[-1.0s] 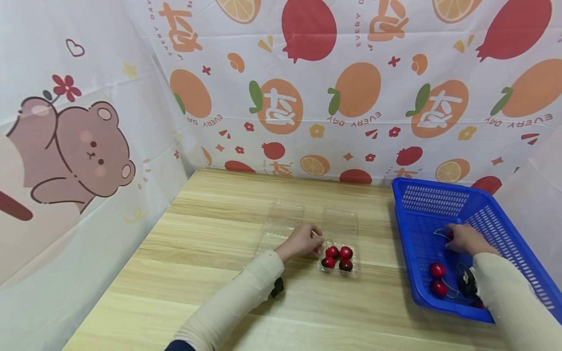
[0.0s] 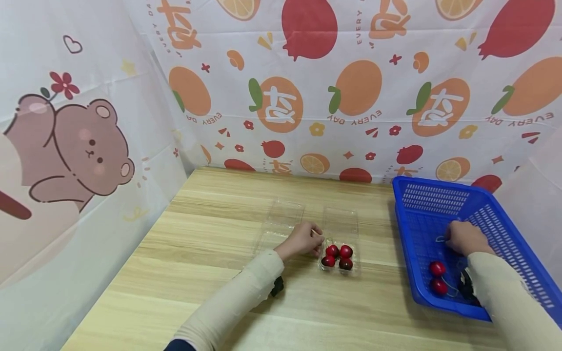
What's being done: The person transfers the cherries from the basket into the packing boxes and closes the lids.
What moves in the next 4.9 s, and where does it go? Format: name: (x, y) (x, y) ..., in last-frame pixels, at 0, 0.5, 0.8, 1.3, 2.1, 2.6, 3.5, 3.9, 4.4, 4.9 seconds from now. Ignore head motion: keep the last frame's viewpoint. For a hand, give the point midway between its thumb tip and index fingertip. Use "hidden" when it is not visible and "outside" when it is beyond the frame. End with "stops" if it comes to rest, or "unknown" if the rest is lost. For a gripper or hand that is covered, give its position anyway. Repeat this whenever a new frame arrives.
pair of red cherries: (449, 239) (449, 242) (447, 247) (442, 240) (423, 222) (405, 214) (375, 219) (364, 223) (351, 234) (343, 238)
right hand: (437, 244) (435, 241) (432, 238) (432, 233) (416, 216) (401, 208) (371, 213) (358, 219) (344, 233) (334, 239)

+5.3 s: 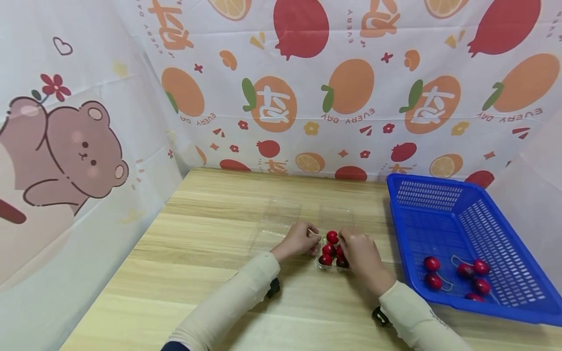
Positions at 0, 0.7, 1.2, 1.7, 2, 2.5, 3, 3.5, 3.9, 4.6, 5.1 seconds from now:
left hand: (306, 237) (305, 237) (306, 237) (306, 237) (306, 237) (306, 237) (306, 237) (302, 228) (303, 214) (304, 218) (302, 223)
right hand: (326, 240) (319, 248) (308, 251) (308, 253) (310, 251) (324, 251) (327, 266) (340, 269) (353, 272) (349, 272) (347, 272)

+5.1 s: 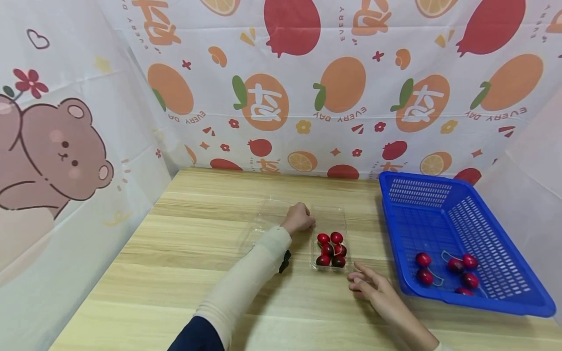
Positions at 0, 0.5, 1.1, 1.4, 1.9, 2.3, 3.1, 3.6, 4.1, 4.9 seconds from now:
left hand: (295, 222) (300, 216) (302, 214) (306, 212) (314, 205) (316, 227) (312, 257) (313, 265) (313, 265) (308, 255)

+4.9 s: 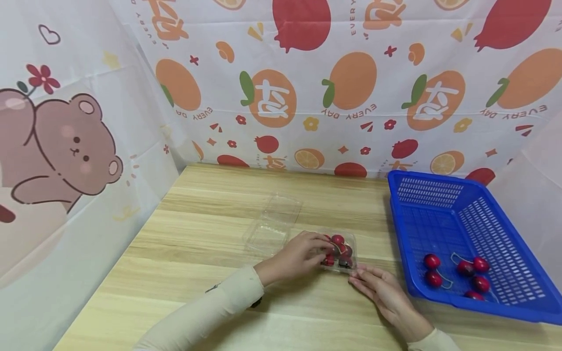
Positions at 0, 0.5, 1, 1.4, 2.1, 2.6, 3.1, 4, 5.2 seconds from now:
pair of red cherries: (333, 240) (333, 240) (333, 240) (333, 240) (333, 240) (333, 240) (333, 240) (333, 238) (343, 218)
clear plastic clamshell box: (337, 253) (335, 253) (335, 253) (335, 253) (335, 253) (335, 254) (334, 254) (336, 249) (348, 229)
clear plastic clamshell box: (273, 226) (273, 226) (273, 226) (273, 226) (273, 226) (273, 226) (273, 226) (274, 228) (286, 233)
left hand: (314, 254) (299, 258) (302, 271) (303, 272) (303, 272) (300, 278) (271, 245) (237, 226) (251, 236)
right hand: (343, 271) (344, 265) (332, 271) (331, 272) (331, 274) (331, 270) (320, 272) (315, 272) (323, 251)

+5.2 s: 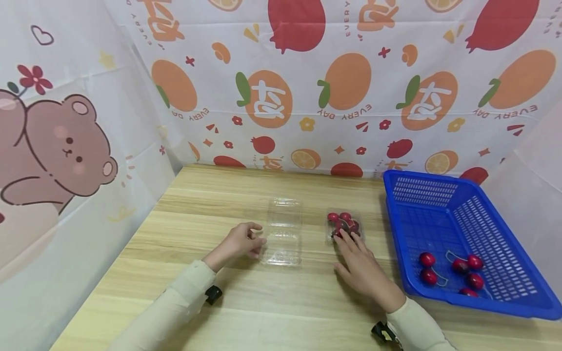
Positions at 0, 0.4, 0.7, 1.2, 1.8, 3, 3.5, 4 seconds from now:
pair of red cherries: (467, 264) (467, 264) (467, 264) (467, 264) (467, 264) hidden (462, 264) (456, 258)
right hand: (319, 251) (317, 259) (347, 257) (403, 230) (433, 234) unknown

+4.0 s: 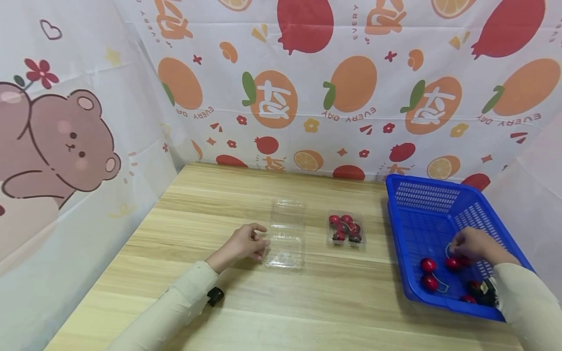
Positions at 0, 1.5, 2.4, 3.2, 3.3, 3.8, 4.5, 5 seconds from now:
pair of red cherries: (458, 262) (447, 245) (412, 230) (358, 243) (349, 244) (323, 244) (296, 242) (283, 248)
right hand: (441, 252) (426, 232) (398, 216) (348, 226) (340, 228) (316, 231) (290, 231) (276, 237)

